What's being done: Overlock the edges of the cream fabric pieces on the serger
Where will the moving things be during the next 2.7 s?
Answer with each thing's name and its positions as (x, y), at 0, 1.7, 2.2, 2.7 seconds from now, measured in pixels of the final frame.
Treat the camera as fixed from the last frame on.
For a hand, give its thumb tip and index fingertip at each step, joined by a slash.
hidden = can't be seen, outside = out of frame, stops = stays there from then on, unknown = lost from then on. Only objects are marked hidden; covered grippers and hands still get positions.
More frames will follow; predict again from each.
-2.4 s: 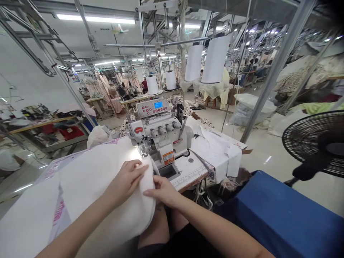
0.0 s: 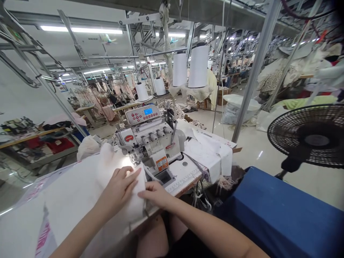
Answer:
cream fabric piece: (89, 193) hidden (82, 196) (74, 193)

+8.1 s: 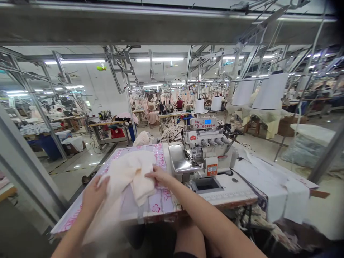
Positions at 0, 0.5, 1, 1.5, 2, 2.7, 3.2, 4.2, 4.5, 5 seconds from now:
cream fabric piece: (121, 179) (134, 172) (143, 175) (143, 177) (147, 200) (169, 196) (189, 247) (176, 212) (176, 209) (188, 202)
left hand: (108, 177)/(106, 180) (154, 176)/(152, 173) (155, 174)/(152, 171) (155, 175)/(154, 172) (156, 166)/(150, 164) (158, 121)/(158, 124) (146, 136)/(137, 131) (138, 112)/(133, 118) (197, 164)/(194, 165) (199, 165)/(196, 166)
right hand: (145, 177)/(146, 169) (160, 183)/(158, 176) (158, 179)/(158, 181) (161, 169)/(162, 170) (156, 161)/(158, 162) (168, 127)/(171, 131) (257, 197)/(246, 195) (213, 203)/(209, 176) outside (198, 166)/(198, 167)

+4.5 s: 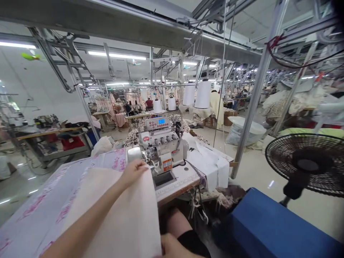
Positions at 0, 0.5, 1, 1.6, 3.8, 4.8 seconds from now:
cream fabric piece: (124, 215) (138, 203) (135, 198) (131, 199) (129, 173) (136, 176)
left hand: (147, 164)/(145, 166) (151, 165)/(149, 166) (146, 160)/(144, 159) (132, 177)/(129, 165) (119, 139)/(111, 134) (148, 170)/(154, 163)
right hand: outside/(149, 257) (151, 165)/(151, 166) (153, 161)/(153, 162) (152, 185)/(153, 187) (149, 188)/(148, 186) (146, 180)/(151, 187)

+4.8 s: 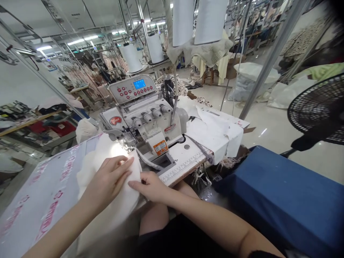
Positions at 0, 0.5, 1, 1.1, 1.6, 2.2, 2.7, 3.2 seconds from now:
cream fabric piece: (107, 186) (109, 184) (108, 180) (108, 180) (112, 168) (111, 167) (108, 169) (105, 168)
left hand: (128, 171)/(135, 158) (127, 171)/(136, 158) (128, 169)/(135, 156) (128, 170)/(136, 157) (131, 167)/(136, 153) (132, 198)/(139, 190) (132, 198)/(139, 194) (121, 185)/(128, 172)
right hand: (128, 184)/(138, 190) (126, 184)/(136, 189) (125, 192)/(138, 191) (128, 184)/(141, 190) (133, 179)/(144, 183) (147, 198)/(139, 194) (144, 196)/(139, 197) (140, 191)/(136, 193)

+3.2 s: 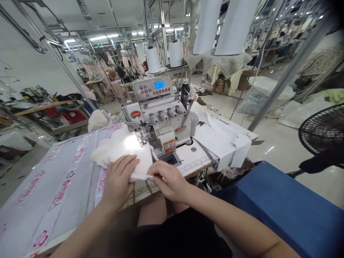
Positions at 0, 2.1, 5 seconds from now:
cream fabric piece: (123, 154) outside hidden
right hand: (152, 179)/(149, 180) outside unknown

